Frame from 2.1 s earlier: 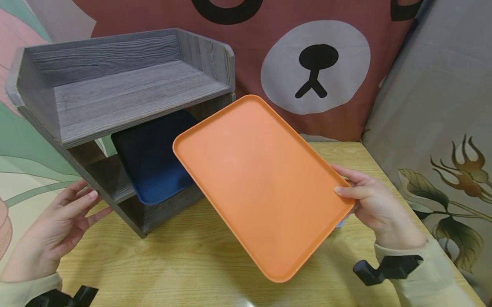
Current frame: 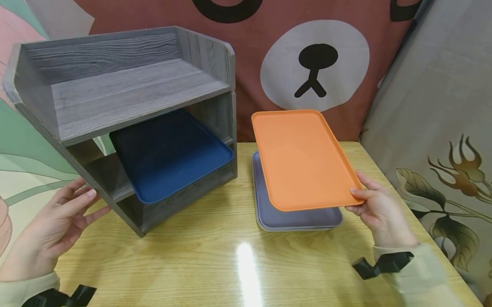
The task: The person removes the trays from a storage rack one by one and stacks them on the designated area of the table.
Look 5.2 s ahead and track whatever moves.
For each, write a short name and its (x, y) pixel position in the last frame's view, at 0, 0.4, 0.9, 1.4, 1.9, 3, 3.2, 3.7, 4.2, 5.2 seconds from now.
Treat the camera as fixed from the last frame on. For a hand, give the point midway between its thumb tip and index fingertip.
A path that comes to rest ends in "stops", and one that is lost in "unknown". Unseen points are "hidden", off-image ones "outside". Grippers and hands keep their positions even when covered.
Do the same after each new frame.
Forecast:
orange tray: hidden (301, 162) (298, 170) (296, 178) (295, 183) (294, 186) (294, 186) (295, 180) stops

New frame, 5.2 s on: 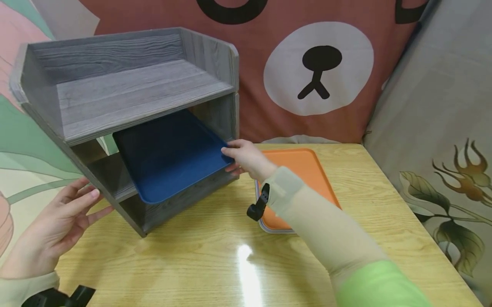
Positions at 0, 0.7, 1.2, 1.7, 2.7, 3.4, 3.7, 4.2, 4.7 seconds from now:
dark blue tray: (171, 155) (172, 156) (174, 156) (175, 158) (177, 163) (186, 172) (190, 176) (201, 185) (212, 190)
right hand: (226, 146) (226, 147) (226, 152) (226, 153) (232, 157) (243, 163) (250, 166) (262, 173) (273, 178)

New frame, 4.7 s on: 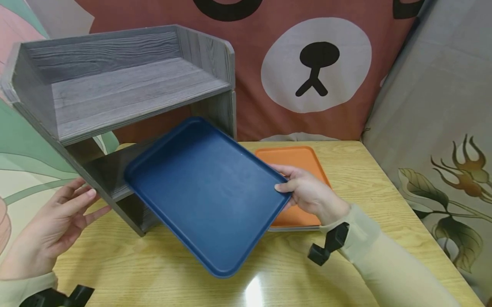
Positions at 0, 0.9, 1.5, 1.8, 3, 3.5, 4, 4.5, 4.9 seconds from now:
dark blue tray: (209, 188) (233, 192) (251, 193) (265, 192) (306, 189) (317, 188) (319, 187) (319, 182) (317, 178)
right hand: (270, 176) (293, 179) (315, 181) (332, 182) (377, 185) (386, 186) (387, 187) (382, 187) (374, 186)

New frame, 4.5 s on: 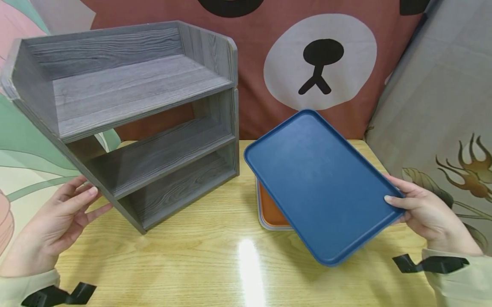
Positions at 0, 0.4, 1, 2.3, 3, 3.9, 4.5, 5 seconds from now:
dark blue tray: (322, 182) (319, 177) (317, 171) (300, 181) stops
right hand: (386, 187) (377, 186) (366, 188) (346, 200) (343, 200) stops

